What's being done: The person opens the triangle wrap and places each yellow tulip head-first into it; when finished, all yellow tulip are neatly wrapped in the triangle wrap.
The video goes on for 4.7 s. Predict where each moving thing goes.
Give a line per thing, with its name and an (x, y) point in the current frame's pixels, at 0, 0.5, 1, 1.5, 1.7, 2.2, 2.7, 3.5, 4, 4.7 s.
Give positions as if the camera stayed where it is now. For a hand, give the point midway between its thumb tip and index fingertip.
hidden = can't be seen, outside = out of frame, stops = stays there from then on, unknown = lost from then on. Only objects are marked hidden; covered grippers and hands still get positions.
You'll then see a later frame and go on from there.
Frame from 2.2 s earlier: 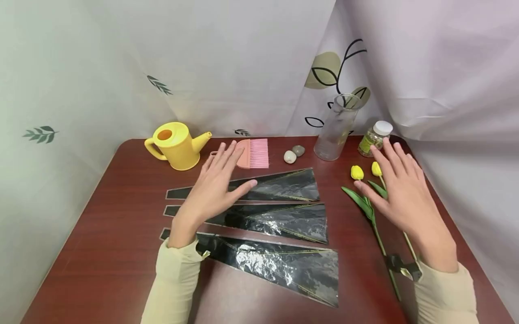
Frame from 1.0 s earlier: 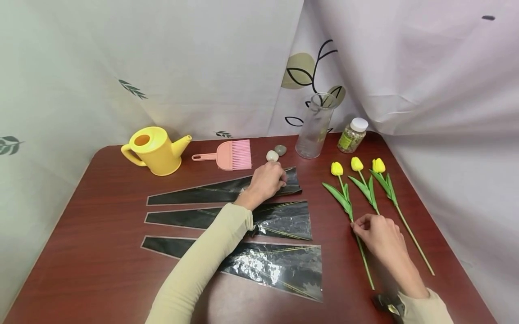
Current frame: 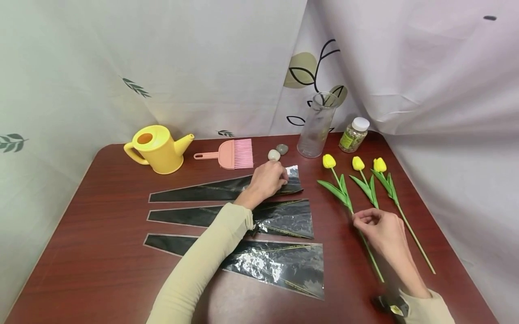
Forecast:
yellow tulip: (351, 211) (358, 202) (381, 177) (331, 176) (312, 180) (298, 186) (299, 185) (283, 188) (268, 186) (270, 187)
right hand: (356, 220) (356, 210) (362, 178) (318, 177) (303, 181) (311, 179) (340, 182) (316, 186) (303, 185) (323, 185)

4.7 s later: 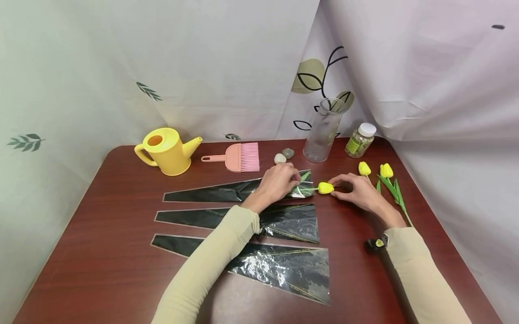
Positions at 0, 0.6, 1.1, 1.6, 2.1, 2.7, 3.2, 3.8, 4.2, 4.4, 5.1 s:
yellow tulip: (277, 190) (259, 191) (255, 190) stops
yellow tulip: (384, 215) (384, 215) (384, 215) (384, 215) (386, 218) (384, 217) (377, 212) (401, 204) (377, 204) (354, 208) (315, 217)
left hand: (297, 183) (299, 182) (297, 180) (300, 217) (296, 227) (299, 221) (298, 218) stops
right hand: (329, 189) (311, 187) (316, 182) (385, 211) (386, 225) (387, 221) (379, 216) (386, 209) (367, 208) (347, 210) (328, 218)

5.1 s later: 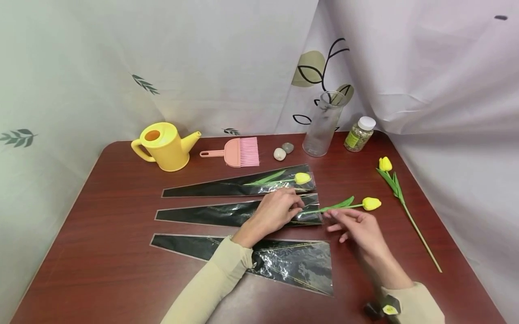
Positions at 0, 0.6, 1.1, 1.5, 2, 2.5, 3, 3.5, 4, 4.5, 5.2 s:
yellow tulip: (316, 212) (315, 211) (313, 211) (294, 214) (283, 214) (282, 214) (282, 214) (279, 215) (265, 214) (261, 214) (261, 214)
right hand: (329, 213) (356, 208) (354, 211) (331, 214) (321, 214) (326, 210) (341, 211) (339, 214) (325, 213) (321, 211) (362, 208)

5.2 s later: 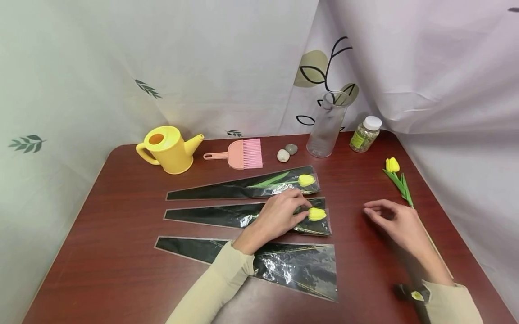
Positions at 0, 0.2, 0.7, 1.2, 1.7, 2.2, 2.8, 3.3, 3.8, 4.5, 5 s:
yellow tulip: (414, 212) (414, 212) (414, 212) (416, 212) (415, 212) (412, 215) (406, 214) (435, 237) (419, 244) (345, 252) (326, 252)
left hand: (309, 214) (313, 222) (315, 268) (314, 272) (314, 267) (315, 266) (314, 262) (316, 260) (316, 255) stops
right hand: (367, 210) (398, 204) (419, 210) (416, 214) (415, 214) (412, 213) (405, 219) (420, 247) (404, 249) (343, 259) (365, 253)

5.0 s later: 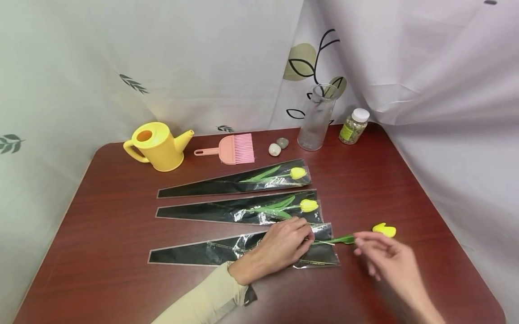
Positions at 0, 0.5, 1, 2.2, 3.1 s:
yellow tulip: (319, 242) (319, 243) (322, 244) (287, 246) (285, 247)
right hand: (357, 242) (374, 236) (374, 246) (334, 248) (357, 246)

